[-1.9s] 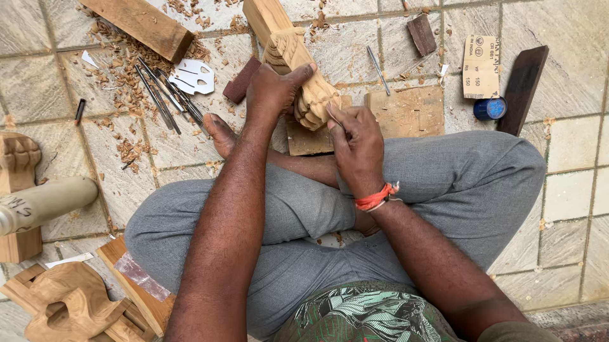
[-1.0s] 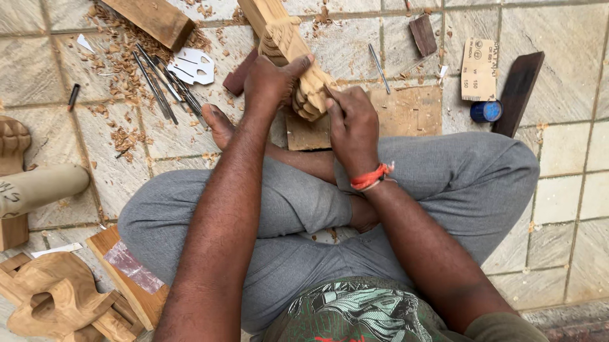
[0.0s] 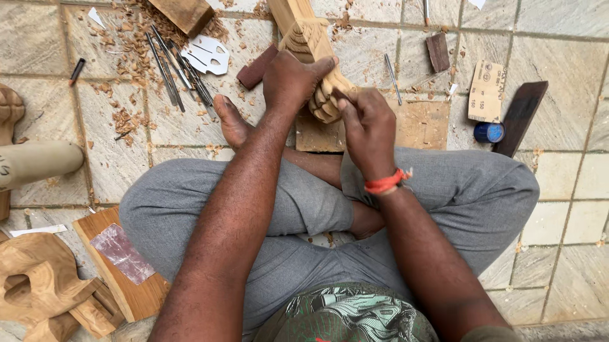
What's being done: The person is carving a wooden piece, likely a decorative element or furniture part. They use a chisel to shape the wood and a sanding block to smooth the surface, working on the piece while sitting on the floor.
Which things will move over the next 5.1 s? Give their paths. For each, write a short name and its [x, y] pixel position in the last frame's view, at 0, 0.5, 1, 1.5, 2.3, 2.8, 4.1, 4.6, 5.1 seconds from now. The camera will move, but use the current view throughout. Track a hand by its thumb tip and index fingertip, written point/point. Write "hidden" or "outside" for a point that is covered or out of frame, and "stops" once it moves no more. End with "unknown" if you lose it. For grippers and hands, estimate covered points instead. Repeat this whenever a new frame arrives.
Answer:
carved wooden lion-paw furniture leg: [310, 51] [327, 65] [325, 65] [336, 74] [332, 63] [334, 59] stops
small folded piece of sandpaper: [343, 96] [379, 103] [379, 125] stops
dark brown sanding block: [438, 52] [438, 52] [438, 52] [438, 52] [338, 128] [332, 121] [344, 120] stops
left hand: [331, 62]/[311, 71] [344, 85]/[324, 78] [343, 86]/[323, 66] [354, 98]/[317, 69] [355, 68]/[316, 62] [355, 64]/[317, 58] [354, 66]/[311, 57] stops
right hand: [341, 100]/[342, 99] [384, 103]/[381, 94] [410, 86]/[413, 84] [455, 18]/[455, 15] [347, 116]/[348, 109] [339, 112]/[341, 110] [348, 107]/[350, 110] [348, 103]/[347, 103] [348, 108]/[348, 111]

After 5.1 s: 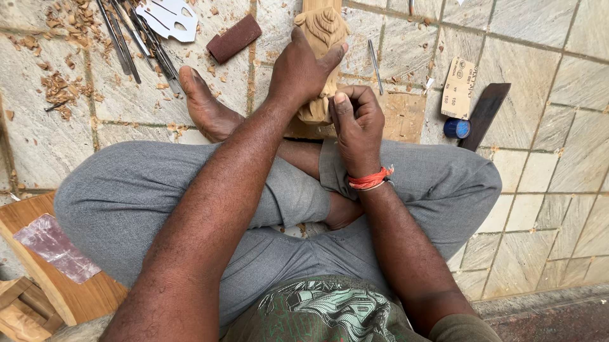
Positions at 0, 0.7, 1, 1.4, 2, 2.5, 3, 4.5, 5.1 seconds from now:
carved wooden lion-paw furniture leg: [321, 40] [317, 36] [315, 32] [312, 36] [295, 35] [271, 35] [279, 38] [276, 30] [272, 29]
dark brown sanding block: [334, 110] [332, 103] [328, 98] [329, 101] [362, 102] [350, 90] [339, 85] [336, 80] [333, 80]
left hand: [342, 53]/[293, 35] [338, 50]/[295, 39] [336, 54]/[291, 41] [335, 49]/[292, 39] [325, 48]/[279, 46] [313, 45]/[254, 58] [315, 58]/[268, 59] [312, 51]/[264, 51] [309, 49]/[266, 52]
right hand: [339, 98]/[338, 100] [338, 91]/[338, 94] [332, 95]/[335, 99] [337, 91]/[336, 96] [380, 84]/[365, 82] [353, 91]/[352, 88] [342, 83]/[345, 86] [342, 77]/[345, 82] [339, 78]/[341, 80]

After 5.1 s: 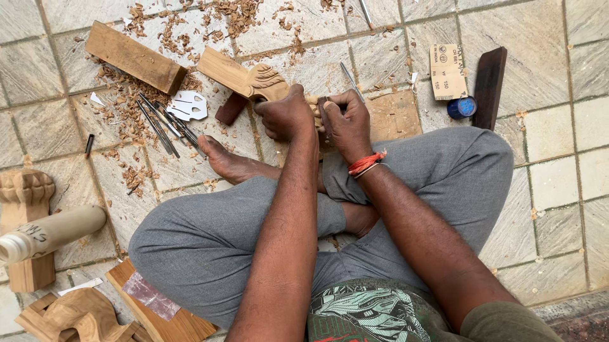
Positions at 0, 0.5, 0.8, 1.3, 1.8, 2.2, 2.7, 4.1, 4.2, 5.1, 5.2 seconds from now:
carved wooden lion-paw furniture leg: [265, 85] [266, 84] [264, 85] [264, 85] [262, 81] [260, 87] [258, 86] [261, 88] [257, 96] [272, 122] [270, 122]
dark brown sanding block: [324, 106] [322, 107] [322, 108] [322, 106] [323, 101] [324, 111] [322, 109] [354, 93] [358, 95] [392, 118] [392, 118]
left hand: [299, 88]/[269, 103] [298, 87]/[266, 103] [297, 87]/[266, 104] [296, 90]/[267, 105] [296, 86]/[267, 104] [295, 85]/[262, 103] [290, 85]/[261, 105] [293, 86]/[265, 108] [292, 85]/[263, 106] [244, 86]/[211, 55] [237, 91]/[193, 60]
right hand: [327, 103]/[330, 103] [328, 100]/[331, 100] [326, 101]/[330, 101] [323, 106]/[326, 107] [327, 103]/[331, 106] [324, 99]/[327, 100] [322, 105]/[325, 106] [352, 92]/[352, 91] [355, 106]/[357, 101] [324, 154]/[321, 112] [349, 139]/[349, 116]

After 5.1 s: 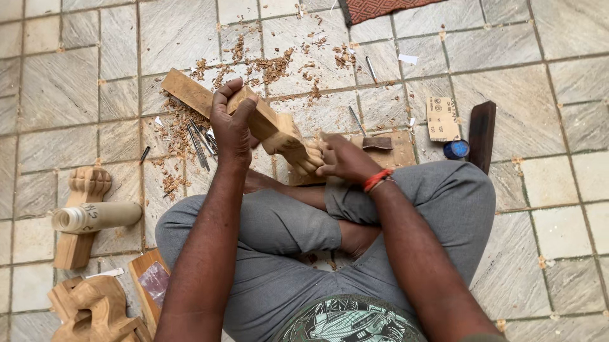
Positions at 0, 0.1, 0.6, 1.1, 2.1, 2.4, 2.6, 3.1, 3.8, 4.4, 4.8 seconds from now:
carved wooden lion-paw furniture leg: [276, 131] [274, 130] [277, 119] [274, 119] [276, 117] [280, 121] [278, 120] [277, 118] [282, 123] stops
small folded piece of sandpaper: [350, 147] [351, 147] [353, 147] [319, 140] [296, 154] [300, 156] [307, 159] [296, 151] [300, 162] [337, 141] [323, 151]
left hand: [256, 96]/[236, 76] [250, 99]/[221, 78] [258, 87]/[241, 70] [251, 84]/[230, 77] [244, 78]/[226, 83] [247, 83]/[233, 87] [244, 79]/[224, 87] [244, 78]/[230, 84] [248, 89]/[228, 100] [246, 83]/[233, 88] [248, 84]/[240, 90]
right hand: [320, 169]/[321, 133] [345, 161]/[346, 141] [359, 153]/[363, 136] [323, 147]/[324, 140] [300, 165]/[293, 151] [306, 165]/[298, 151] [308, 162]/[299, 148] [312, 166]/[302, 153] [314, 170]/[305, 151] [339, 150]/[340, 146] [313, 148]/[326, 152]

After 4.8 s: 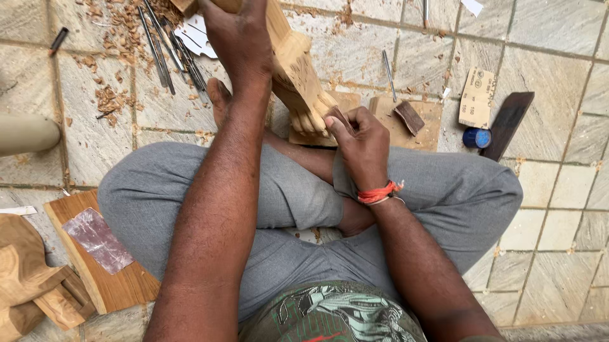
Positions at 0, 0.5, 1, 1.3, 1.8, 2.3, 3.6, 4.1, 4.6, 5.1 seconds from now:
carved wooden lion-paw furniture leg: [290, 59] [292, 55] [286, 58] [283, 57] [292, 56] [302, 61] [269, 52] [280, 56] [284, 59] [288, 61]
small folded piece of sandpaper: [337, 118] [330, 98] [339, 117] [339, 109] [327, 96] [330, 95] [334, 99] [333, 102] [336, 114] [350, 83]
left hand: outside outside/[252, 2] outside outside outside/[237, 4] outside outside outside outside [258, 11]/outside
right hand: [326, 112]/[338, 119] [323, 109]/[335, 114] [327, 107]/[336, 111] [330, 106]/[339, 112] [321, 105]/[334, 113] [330, 95]/[335, 96] [329, 99]/[335, 104] [328, 94]/[332, 98] [333, 94]/[333, 106] [348, 88]/[347, 86]

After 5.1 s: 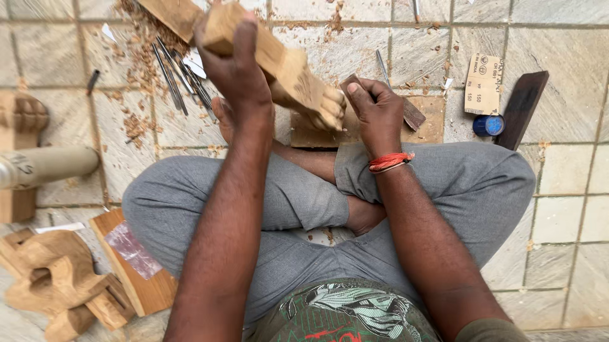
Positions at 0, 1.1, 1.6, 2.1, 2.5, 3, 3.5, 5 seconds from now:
carved wooden lion-paw furniture leg: [285, 74] [312, 132] [309, 125] [307, 126] [314, 134] [313, 131] [311, 131] [322, 139]
small folded piece of sandpaper: [350, 86] [337, 124] [325, 115] [317, 117] [336, 129] [335, 124] [334, 118] [341, 117]
left hand: [251, 35]/[222, 21] [264, 107]/[250, 114] [261, 107]/[250, 112] [259, 106]/[250, 113] [262, 105]/[253, 112] [262, 106]/[252, 109] [264, 106]/[256, 110] [282, 135]/[294, 133]
right hand: [348, 92]/[349, 90] [337, 135]/[331, 116] [335, 128]/[325, 112] [331, 133]/[324, 119] [337, 140]/[329, 125] [336, 135]/[330, 118] [336, 131]/[328, 112] [347, 126]/[339, 113]

